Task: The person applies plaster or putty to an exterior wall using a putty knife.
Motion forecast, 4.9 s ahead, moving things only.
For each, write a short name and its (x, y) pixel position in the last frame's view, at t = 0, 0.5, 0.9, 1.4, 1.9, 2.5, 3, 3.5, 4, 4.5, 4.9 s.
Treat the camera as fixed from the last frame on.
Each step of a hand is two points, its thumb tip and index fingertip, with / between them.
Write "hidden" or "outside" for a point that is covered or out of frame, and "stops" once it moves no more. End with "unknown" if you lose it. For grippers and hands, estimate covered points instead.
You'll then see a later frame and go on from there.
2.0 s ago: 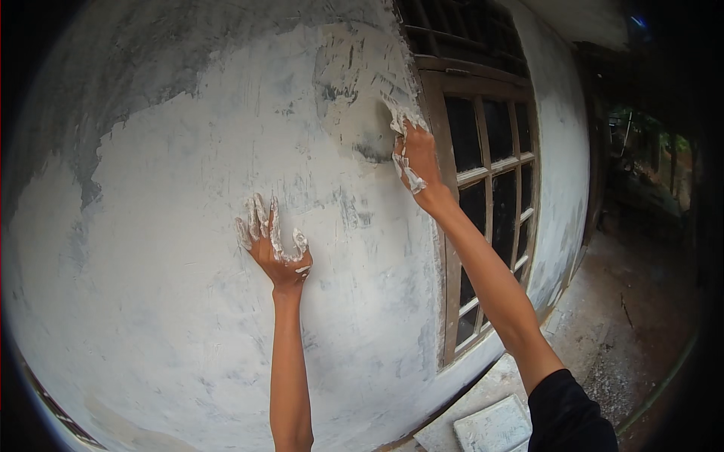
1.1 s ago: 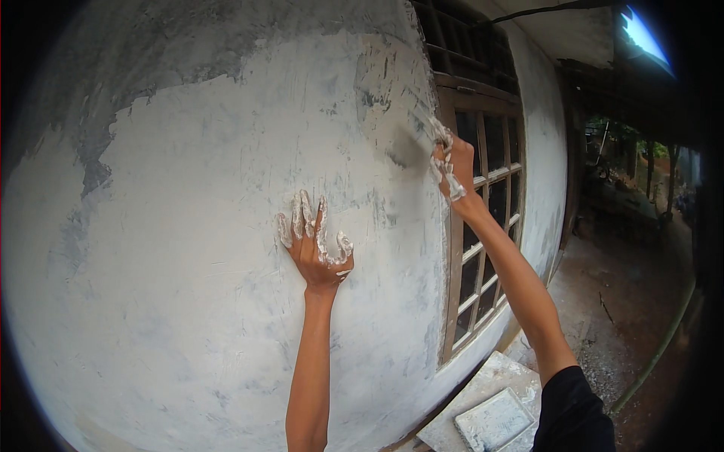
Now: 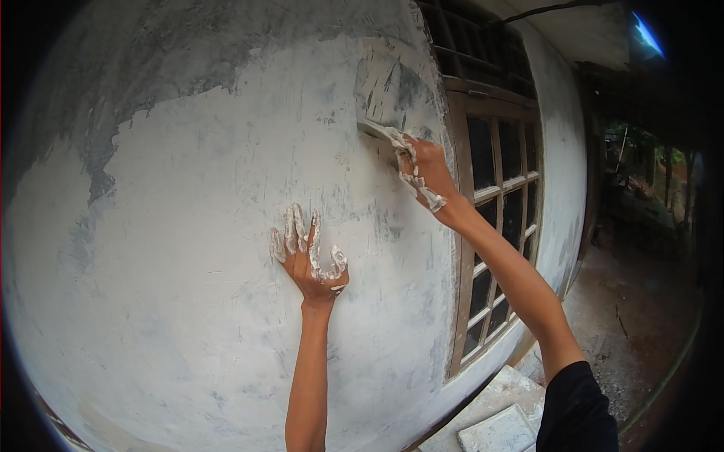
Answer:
plaster-covered putty knife: (387, 133) (385, 139) (411, 73) (436, 56) (416, 125) (441, 117) (435, 114) (445, 106) (437, 128) (375, 167) (382, 85)
right hand: (403, 145)/(401, 135) (389, 164)/(387, 150) (424, 95)/(424, 90) (430, 72)/(432, 71) (420, 151)/(413, 133) (432, 149)/(429, 135) (427, 147)/(426, 134) (445, 131)/(443, 125) (434, 149)/(431, 134) (390, 191)/(389, 170) (384, 114)/(385, 107)

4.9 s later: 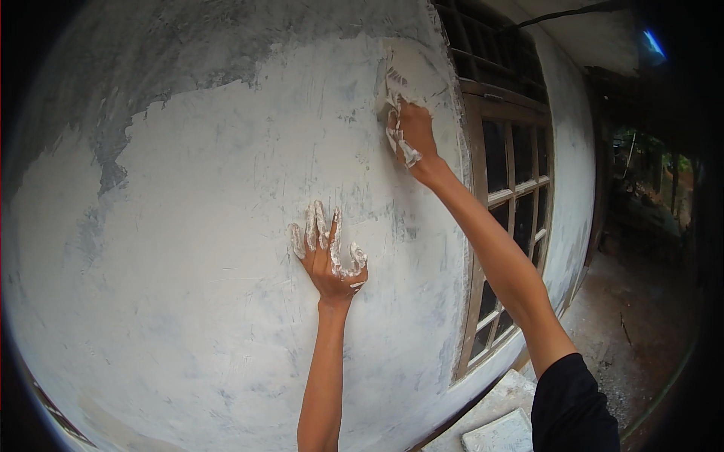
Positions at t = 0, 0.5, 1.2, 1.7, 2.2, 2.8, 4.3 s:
plaster-covered putty knife: (396, 88) (423, 48) (387, 57) (438, 71) (450, 103) (427, 166) (467, 94)
right hand: (398, 117)/(399, 109) (422, 60)/(424, 61) (392, 79)/(395, 78) (440, 90)/(440, 87) (451, 130)/(450, 116) (429, 199)/(428, 180) (458, 109)/(456, 108)

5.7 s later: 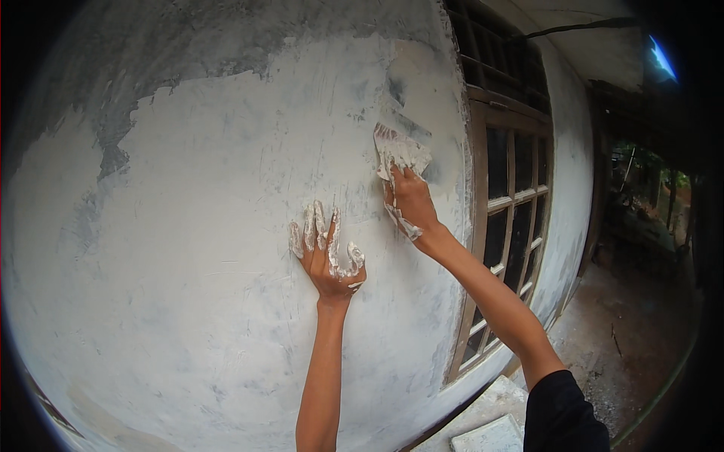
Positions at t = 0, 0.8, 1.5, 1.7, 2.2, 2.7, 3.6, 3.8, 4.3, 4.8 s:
plaster-covered putty knife: (399, 154) (413, 124) (451, 97) (412, 150) (448, 101) (449, 81) (406, 206) (467, 145) (454, 170) (438, 180)
right hand: (395, 186)/(397, 164) (424, 110)/(416, 96) (457, 112)/(458, 103) (413, 182)/(411, 169) (450, 128)/(450, 121) (455, 105)/(455, 97) (429, 224)/(423, 199) (462, 172)/(461, 153) (445, 207)/(449, 183) (433, 214)/(435, 192)

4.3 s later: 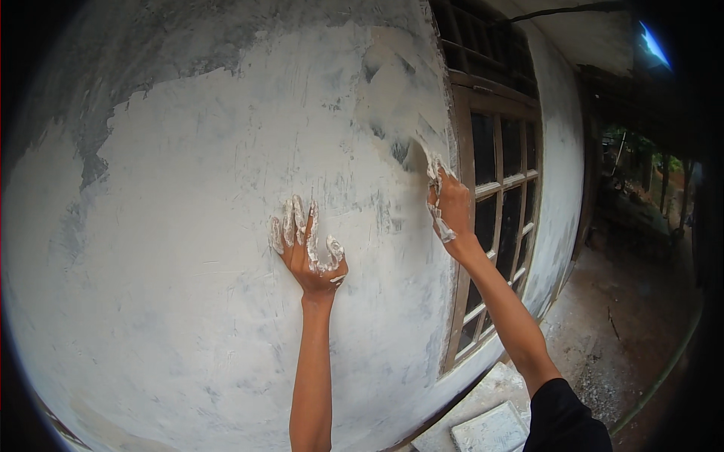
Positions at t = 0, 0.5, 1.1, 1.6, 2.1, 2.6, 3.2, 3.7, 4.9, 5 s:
plaster-covered putty knife: (433, 157) (417, 168) (402, 194) (435, 262) (399, 292) (446, 340) (537, 374) (548, 386) (466, 308) (450, 295)
left hand: (326, 237)/(315, 207) (326, 236)/(314, 207) (321, 236)/(310, 209) (326, 245)/(318, 216) (395, 318)/(392, 307) (432, 351)/(443, 348) (503, 398)/(504, 394) (499, 411)/(499, 417) (458, 354)/(453, 327) (452, 353)/(453, 320)
right hand: (426, 196)/(429, 171) (414, 204)/(415, 180) (403, 226)/(403, 203) (450, 305)/(442, 283) (418, 328)/(411, 311) (455, 365)/(459, 349) (537, 390)/(544, 387) (546, 400)/(554, 400) (471, 337)/(472, 325) (459, 332)/(461, 312)

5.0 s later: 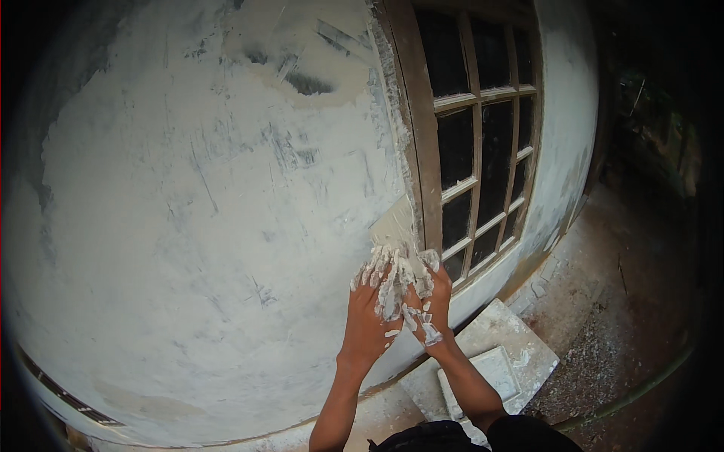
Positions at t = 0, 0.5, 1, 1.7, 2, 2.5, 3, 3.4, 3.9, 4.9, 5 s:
plaster-covered putty knife: (395, 237) (319, 124) (295, 66) (272, 84) (362, 117) (337, 38) outside (295, 9) (311, 46) outside (358, 59)
left hand: (397, 311)/(394, 271) (303, 160)/(297, 155) (297, 89)/(294, 83) (258, 118)/(252, 121) (359, 170)/(364, 131) (321, 163)/(313, 105) (194, 154)/(173, 110) (189, 155)/(163, 119) (195, 155)/(167, 113) (206, 158)/(172, 108) (206, 157)/(174, 109)
right hand: (406, 286)/(411, 260) (391, 220)/(384, 189) (393, 208)/(382, 204) (409, 217)/(401, 208) (372, 174)/(373, 134) (357, 72)/(353, 69) outside (332, 23)/(314, 7) (348, 48)/(327, 30) (362, 6)/outside (387, 87)/(376, 64)

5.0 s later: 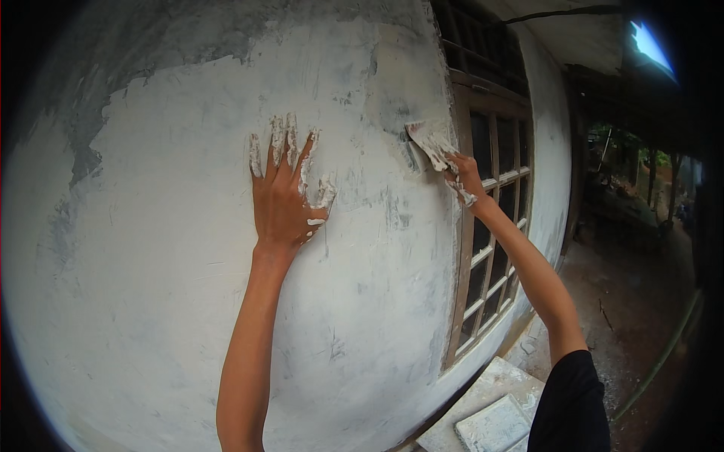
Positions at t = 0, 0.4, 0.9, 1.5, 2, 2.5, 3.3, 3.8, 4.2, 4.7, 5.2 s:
plaster-covered putty knife: (431, 144) (445, 95) (467, 147) (463, 86) (453, 116) (457, 144) (395, 183) (390, 182) (402, 170) (432, 158) (419, 155)
left hand: (318, 197)/(313, 138) (317, 192)/(311, 136) (310, 195)/(307, 137) (310, 191)/(305, 138) (317, 193)/(306, 139) (319, 195)/(307, 138) (320, 189)/(311, 138) (328, 189)/(307, 140) (328, 190)/(313, 136) (333, 190)/(311, 139) (325, 189)/(311, 137)
right hand: (450, 169)/(444, 150) (460, 126)/(458, 112) (462, 170)/(462, 164) (451, 105)/(446, 100) (446, 148)/(450, 140) (441, 174)/(445, 166) (406, 210)/(412, 202) (396, 211)/(405, 198) (405, 199)/(412, 184) (423, 182)/(430, 177) (419, 183)/(423, 180)

